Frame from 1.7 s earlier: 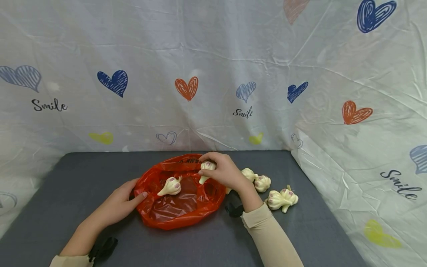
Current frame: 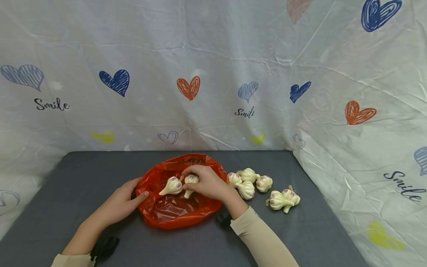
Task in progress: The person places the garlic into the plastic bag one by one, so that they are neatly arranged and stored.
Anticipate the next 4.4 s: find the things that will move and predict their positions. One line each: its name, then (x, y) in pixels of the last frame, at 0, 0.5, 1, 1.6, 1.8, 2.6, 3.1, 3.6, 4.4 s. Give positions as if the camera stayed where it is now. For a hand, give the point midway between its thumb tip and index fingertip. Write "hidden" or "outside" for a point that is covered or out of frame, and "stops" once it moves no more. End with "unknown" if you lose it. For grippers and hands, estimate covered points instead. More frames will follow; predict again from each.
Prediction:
white garlic bulb with purple streaks: (191, 182) (187, 184) (187, 184) (184, 185) stops
right hand: (181, 182) (176, 181) (176, 181) (174, 183) stops

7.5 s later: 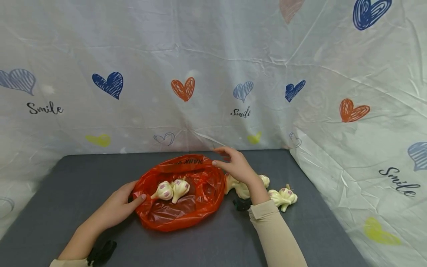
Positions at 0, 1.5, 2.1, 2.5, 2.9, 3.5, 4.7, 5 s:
white garlic bulb with purple streaks: (231, 182) (231, 182) (232, 182) (232, 182) (232, 178) (235, 172) (240, 162) (239, 161)
right hand: (212, 157) (226, 173) (226, 179) (226, 179) (226, 176) (229, 170) (235, 159) (235, 157)

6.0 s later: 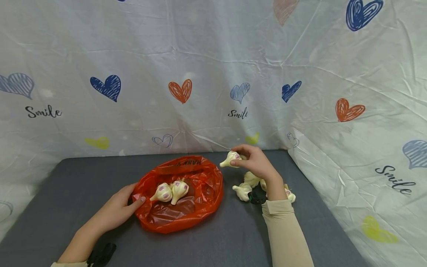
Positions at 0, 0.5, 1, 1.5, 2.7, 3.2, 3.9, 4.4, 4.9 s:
white garlic bulb with purple streaks: (233, 159) (228, 159) (222, 161) (214, 167) (204, 172) (199, 177) (195, 183) (192, 185) (190, 185)
right hand: (229, 157) (225, 157) (218, 160) (209, 165) (199, 171) (193, 177) (189, 183) (185, 185) (183, 185)

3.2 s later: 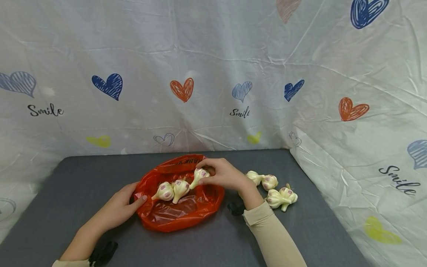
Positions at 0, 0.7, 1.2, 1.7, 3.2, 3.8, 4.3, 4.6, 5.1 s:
white garlic bulb with purple streaks: (201, 177) (196, 182) (193, 184) stops
right hand: (195, 176) (190, 182) (187, 184) (185, 184) (183, 184) (184, 184) (185, 182) (185, 180) (187, 177)

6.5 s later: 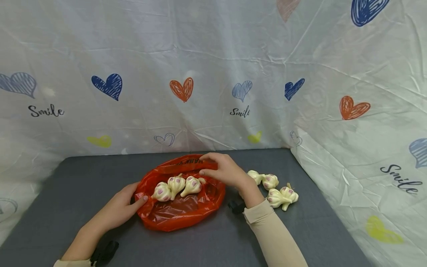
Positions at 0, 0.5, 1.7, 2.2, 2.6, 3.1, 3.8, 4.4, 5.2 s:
right hand: (198, 166) (201, 165) (212, 160) (219, 161) (225, 162) (237, 163) (244, 166) (246, 171) (248, 173)

